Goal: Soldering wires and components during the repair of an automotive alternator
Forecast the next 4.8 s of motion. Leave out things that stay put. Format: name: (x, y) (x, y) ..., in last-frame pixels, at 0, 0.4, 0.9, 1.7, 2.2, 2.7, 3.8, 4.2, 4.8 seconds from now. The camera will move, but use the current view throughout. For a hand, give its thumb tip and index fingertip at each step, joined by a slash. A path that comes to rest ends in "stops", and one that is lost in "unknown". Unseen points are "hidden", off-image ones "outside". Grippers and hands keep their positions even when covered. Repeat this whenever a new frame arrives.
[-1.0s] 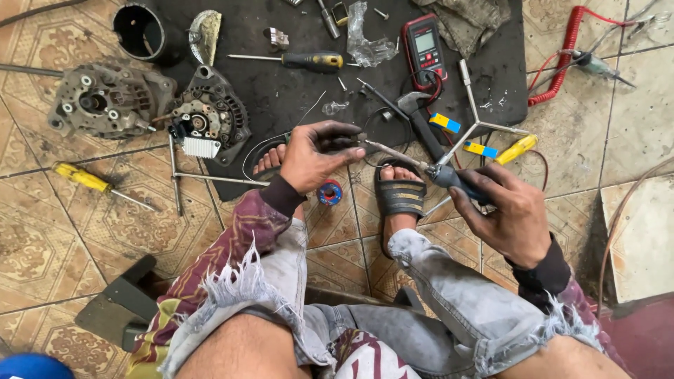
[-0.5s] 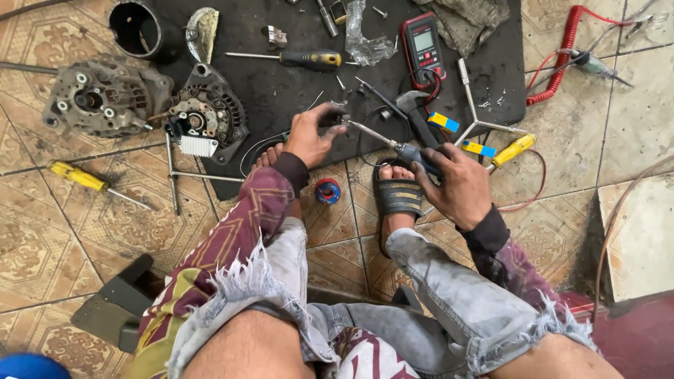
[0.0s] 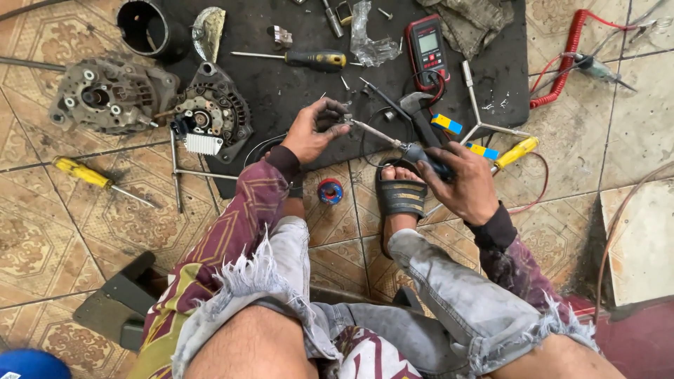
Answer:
soldering iron with dark blue handle: (411, 151) (413, 152) (412, 153) (424, 160) (404, 144) (407, 143) (397, 146) (400, 148) (405, 148)
small black alternator brush holder: (336, 119) (336, 120) (343, 127) (347, 137) (338, 116) (331, 109) (325, 116) (327, 120) (330, 127)
left hand: (348, 127)/(344, 110) (350, 123)/(350, 110) (344, 123)/(350, 114) (342, 129)/(350, 120) (351, 130)/(354, 107) (341, 119)/(340, 102) (337, 125)/(331, 108) (341, 125)/(338, 110) (342, 129)/(341, 114)
right hand: (424, 165)/(426, 155) (429, 167)/(428, 157) (428, 168)/(429, 159) (441, 176)/(444, 163) (415, 160)/(419, 148) (418, 159)/(421, 150) (410, 162)/(413, 149) (413, 164)/(413, 151) (421, 164)/(423, 149)

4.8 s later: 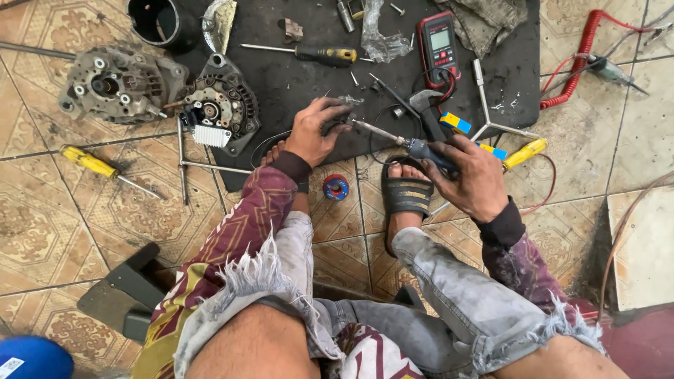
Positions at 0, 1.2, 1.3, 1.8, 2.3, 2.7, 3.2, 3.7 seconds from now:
soldering iron with dark blue handle: (414, 146) (416, 133) (424, 132) (470, 152) (533, 156) (456, 167) (448, 166) (447, 164)
small black alternator brush holder: (339, 122) (342, 83) (343, 81) (370, 88) (321, 116) (333, 120) (356, 132) (357, 134)
left hand: (351, 125)/(351, 110) (335, 102)/(353, 91) (339, 97)/(354, 83) (368, 102)/(373, 94) (330, 125)/(319, 104) (338, 129)/(335, 111) (362, 145)/(368, 120) (361, 149)/(370, 123)
right hand: (430, 163)/(432, 148) (432, 151)/(436, 132) (440, 153)/(443, 133) (489, 173)/(496, 150) (542, 181)/(559, 169) (469, 187)/(474, 170) (464, 187)/(470, 165) (464, 184)/(466, 162)

